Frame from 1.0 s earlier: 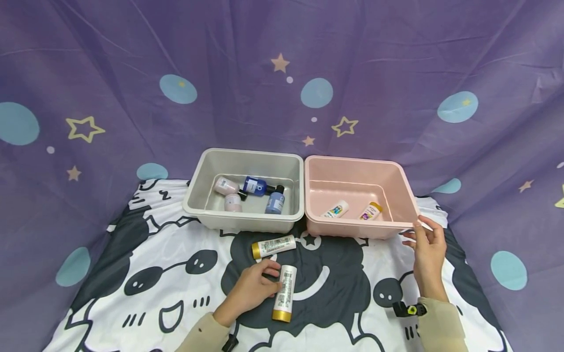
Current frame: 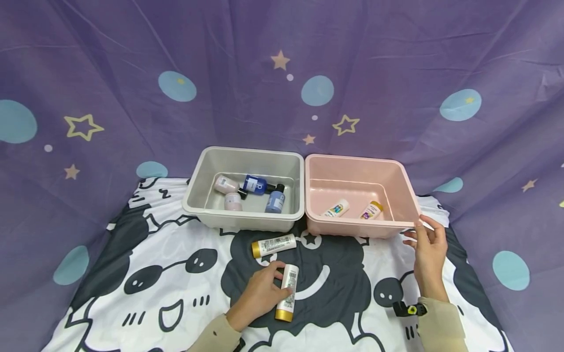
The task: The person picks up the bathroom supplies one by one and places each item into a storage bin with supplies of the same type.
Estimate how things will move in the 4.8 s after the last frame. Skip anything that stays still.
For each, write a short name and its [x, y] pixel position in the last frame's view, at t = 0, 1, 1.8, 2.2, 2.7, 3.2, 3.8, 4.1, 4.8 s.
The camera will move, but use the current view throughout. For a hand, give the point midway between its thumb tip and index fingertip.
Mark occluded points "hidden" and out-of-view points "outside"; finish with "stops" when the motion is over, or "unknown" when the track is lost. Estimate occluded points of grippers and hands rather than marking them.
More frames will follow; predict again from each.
white tube with gold cap: [287, 291] [287, 289] [293, 271] [299, 259] [306, 240] [319, 216] [341, 190] [352, 182] [351, 174]
left hand: [283, 278] [282, 273] [288, 254] [294, 242] [301, 223] [315, 201] [337, 176] [348, 170] [348, 164]

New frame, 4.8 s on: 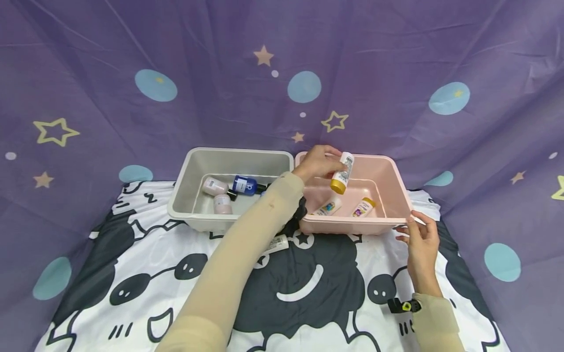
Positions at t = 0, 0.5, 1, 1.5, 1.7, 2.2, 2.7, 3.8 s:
white tube with gold cap: [342, 172] [311, 201] stops
left hand: [339, 162] [335, 159] [323, 158] [299, 178] [292, 187] [274, 211] [257, 238] [244, 246]

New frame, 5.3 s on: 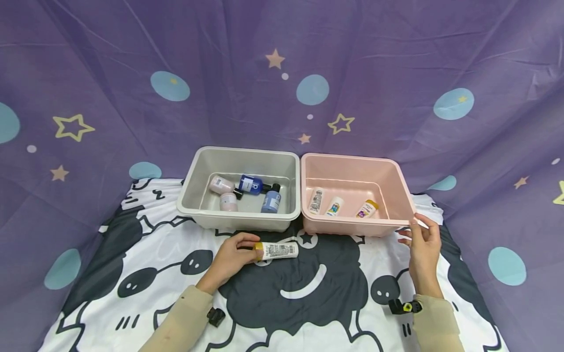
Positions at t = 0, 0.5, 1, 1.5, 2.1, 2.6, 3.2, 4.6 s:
white tube with gold cap: [277, 250] [284, 253] [292, 251] [302, 239] [317, 219] [332, 202] [352, 180] [347, 187]
left hand: [255, 246] [260, 247] [268, 244] [277, 232] [289, 209] [305, 191] [328, 168] [336, 156]

